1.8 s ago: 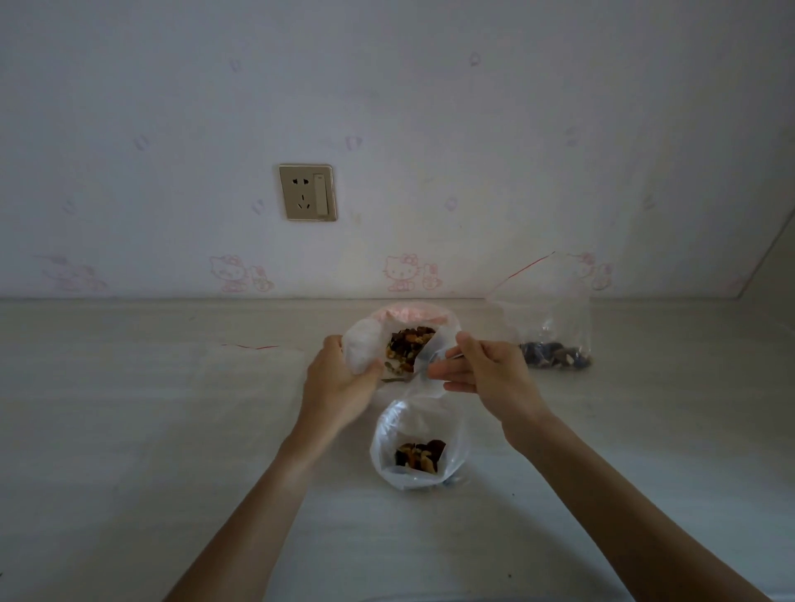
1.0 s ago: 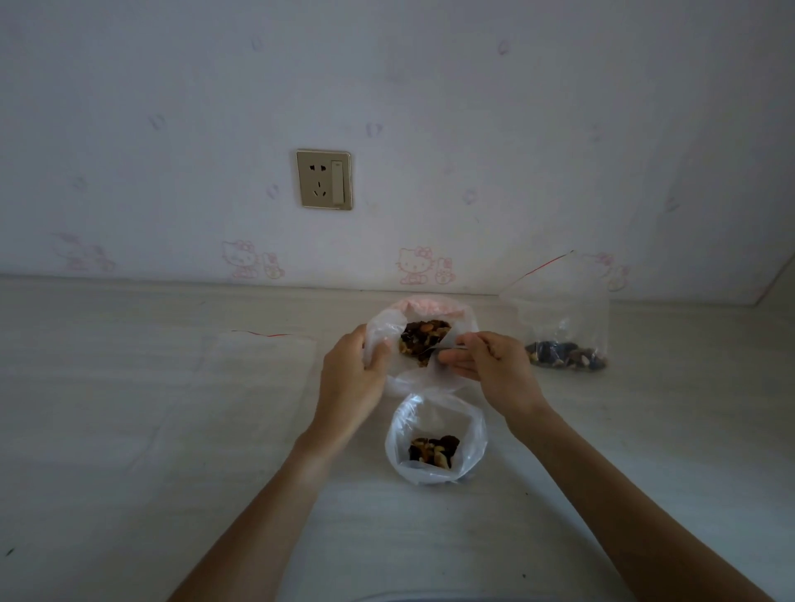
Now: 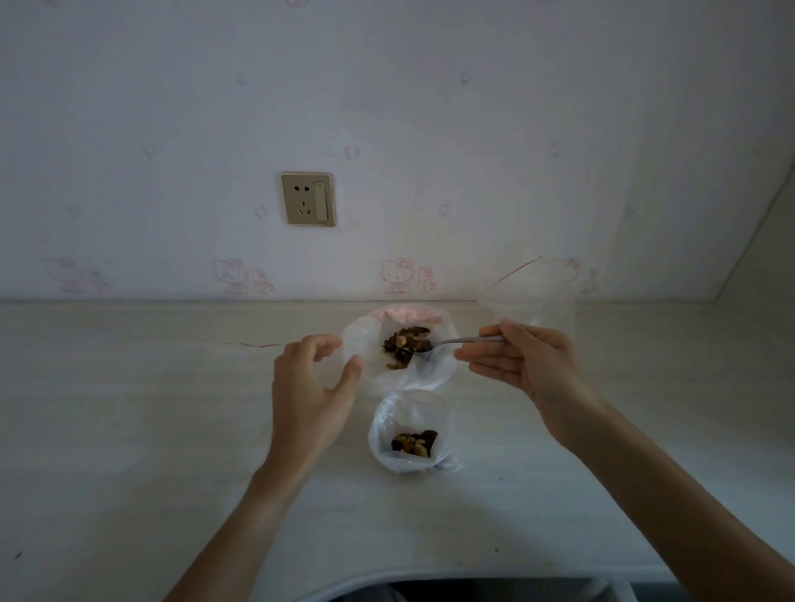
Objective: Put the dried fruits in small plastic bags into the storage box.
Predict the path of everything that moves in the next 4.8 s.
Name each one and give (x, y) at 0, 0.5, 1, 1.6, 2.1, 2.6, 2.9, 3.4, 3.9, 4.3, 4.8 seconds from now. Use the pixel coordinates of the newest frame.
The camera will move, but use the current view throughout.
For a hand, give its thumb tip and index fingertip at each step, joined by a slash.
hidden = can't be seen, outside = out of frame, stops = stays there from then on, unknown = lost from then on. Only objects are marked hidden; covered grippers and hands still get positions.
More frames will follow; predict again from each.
metal spoon: (455, 340) (467, 413) (458, 406) (429, 352) (424, 359) (427, 351) (431, 349) (438, 332) (464, 389) (440, 431) (457, 362)
left hand: (357, 359)/(342, 345) (395, 405)/(395, 420) (387, 397)/(386, 408) (370, 334)/(332, 334) (388, 375)/(367, 344) (368, 337)/(367, 352) (361, 337)/(366, 348) (366, 348)/(338, 332) (383, 406)/(373, 433) (387, 395)/(377, 418) (363, 365)/(349, 387)
right hand: (503, 321)/(479, 338) (508, 387)/(488, 400) (506, 386)/(482, 395) (472, 324)/(450, 344) (456, 336)/(439, 351) (448, 339)/(433, 344) (458, 337)/(441, 342) (476, 321)/(455, 328) (519, 363)/(493, 380) (463, 432)/(455, 438) (517, 332)/(487, 354)

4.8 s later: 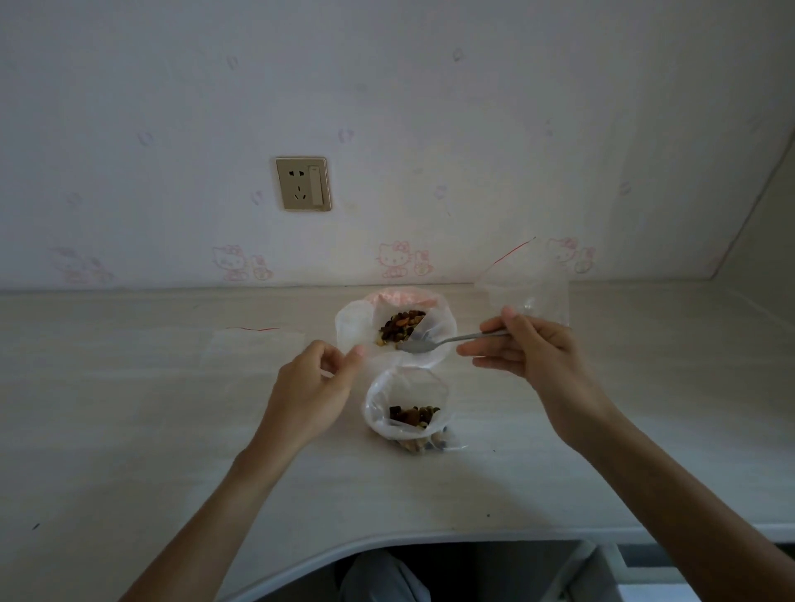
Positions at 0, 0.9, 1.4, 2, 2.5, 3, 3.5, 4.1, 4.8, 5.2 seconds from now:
metal spoon: (450, 339) (416, 332) (417, 332) (421, 327) (449, 329) (475, 392) (465, 383) (422, 341) (412, 334) (418, 336)
left hand: (359, 344)/(346, 366) (363, 328)/(363, 323) (368, 328)/(372, 324) (347, 321)/(355, 324) (342, 338)/(326, 328) (383, 381)/(387, 393) (382, 379)/(380, 391) (378, 330)/(340, 330) (404, 371)/(375, 343) (360, 312)/(368, 330)
right hand: (508, 309)/(480, 331) (433, 329)/(420, 330) (432, 330)/(416, 333) (452, 325)/(436, 327) (496, 320)/(475, 326) (505, 369)/(489, 382) (503, 365)/(483, 369) (446, 322)/(428, 337) (427, 325)/(413, 336) (436, 329)/(425, 332)

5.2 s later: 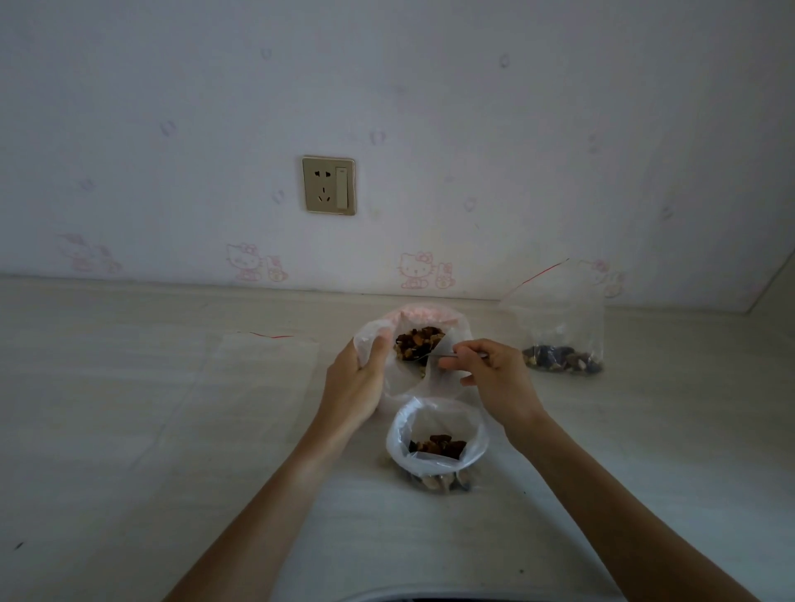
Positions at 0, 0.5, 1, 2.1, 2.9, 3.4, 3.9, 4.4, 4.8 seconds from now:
metal spoon: (442, 356) (453, 340) (485, 371) (468, 431) (434, 370) (443, 355) (446, 353) (458, 352) (489, 353)
left hand: (384, 328)/(389, 346) (377, 329)/(378, 331) (371, 372)/(358, 400) (403, 398)/(397, 408) (389, 333)/(366, 331) (376, 344)/(380, 325) (372, 347)/(379, 327) (385, 342)/(371, 321) (387, 361)/(372, 343)
right hand: (462, 350)/(451, 352) (478, 336)/(466, 335) (537, 363)/(517, 367) (516, 427)/(487, 419) (462, 348)/(447, 362) (460, 348)/(447, 354) (467, 349)/(455, 351) (484, 344)/(470, 349) (537, 344)/(517, 351)

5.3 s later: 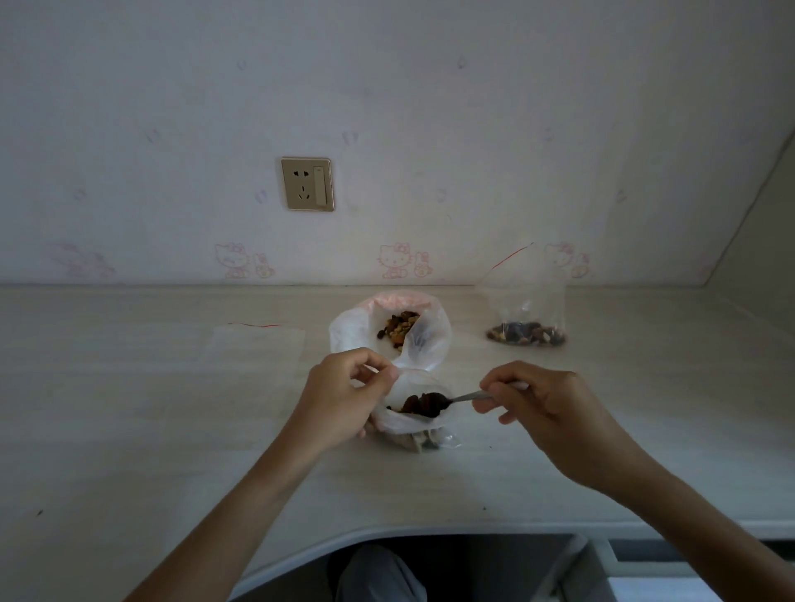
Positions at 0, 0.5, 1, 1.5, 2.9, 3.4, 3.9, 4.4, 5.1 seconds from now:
metal spoon: (465, 397) (462, 409) (461, 344) (402, 313) (439, 301) (433, 297) (435, 298) (434, 309) (435, 293)
white and pink plastic bag of dried fruit: (393, 330) (393, 330) (393, 330) (393, 335) (413, 341) (413, 339) (412, 341) (413, 339) (409, 335)
left hand: (392, 366)/(392, 376) (379, 370)/(379, 379) (368, 318)/(359, 323) (384, 307)/(369, 304) (416, 303)/(401, 306) (405, 306)/(386, 310) (394, 302)/(390, 302) (397, 302)/(401, 299) (381, 296)/(377, 280)
right hand: (496, 382)/(481, 391) (491, 414)/(472, 404) (504, 336)/(486, 343) (434, 317)/(419, 328) (464, 303)/(465, 319) (456, 312)/(456, 324) (457, 310)/(453, 324) (457, 324)/(448, 330) (472, 305)/(459, 310)

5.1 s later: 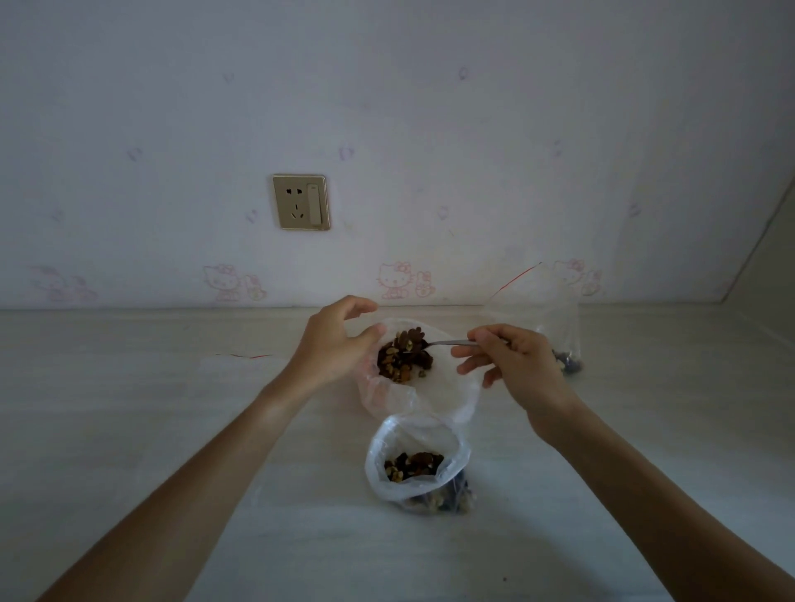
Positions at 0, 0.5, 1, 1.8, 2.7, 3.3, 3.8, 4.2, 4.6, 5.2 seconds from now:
metal spoon: (447, 343) (501, 520) outside (455, 433) (523, 543) stops
small clear zip bag of dried fruit: (419, 464) (419, 464) (419, 461) (414, 461) (414, 453) (422, 449) (413, 436) (406, 450) (413, 432) (422, 432)
left hand: (382, 324)/(377, 306) (378, 415)/(376, 445) (382, 422)/(393, 438) (373, 420)/(388, 439) (368, 429)/(375, 432) (396, 430)/(419, 437) (392, 420)/(387, 411) (369, 410)/(351, 422) (373, 412)/(390, 412) (358, 401)/(346, 403)
right hand: (481, 334)/(468, 340) (520, 392)/(500, 401) (503, 467)/(488, 454) (478, 385)/(502, 367) (465, 426)/(461, 421) (462, 428)/(428, 431) (438, 424)/(438, 426) (464, 415)/(461, 423) (466, 395)/(447, 414) (469, 397)/(481, 413)

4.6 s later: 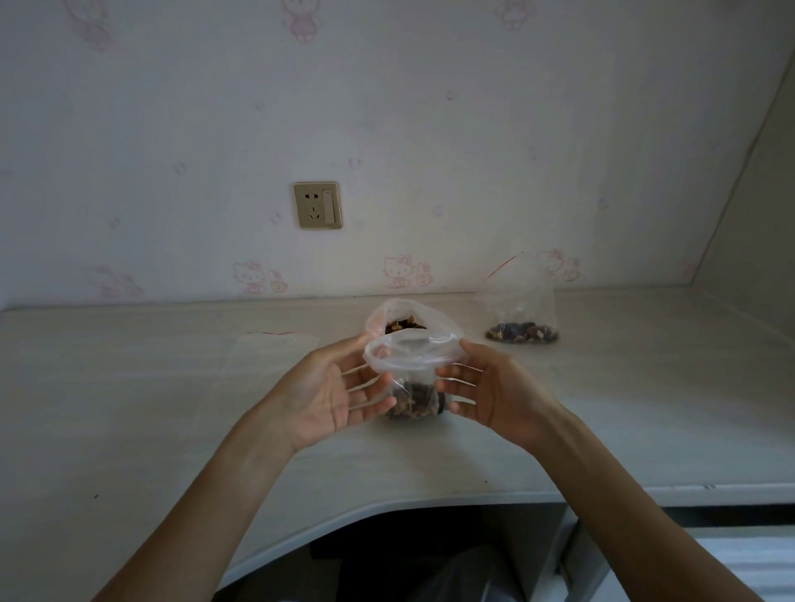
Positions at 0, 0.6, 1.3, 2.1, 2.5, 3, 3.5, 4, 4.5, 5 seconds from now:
left hand: (382, 346)/(395, 356) (370, 351)/(362, 346) (384, 300)/(376, 287) (383, 336)/(379, 330) (404, 334)/(383, 328) (408, 318)/(401, 316) (412, 316)/(399, 302) (410, 297)/(399, 309) (415, 326)/(396, 318) (419, 338)/(394, 317)
right hand: (454, 346)/(440, 361) (456, 347)/(463, 351) (452, 308)/(427, 304) (440, 344)/(436, 323) (422, 327)/(446, 337) (416, 321)/(436, 322) (425, 298)/(425, 311) (417, 315)/(419, 311) (440, 332)/(442, 314) (432, 329)/(432, 320)

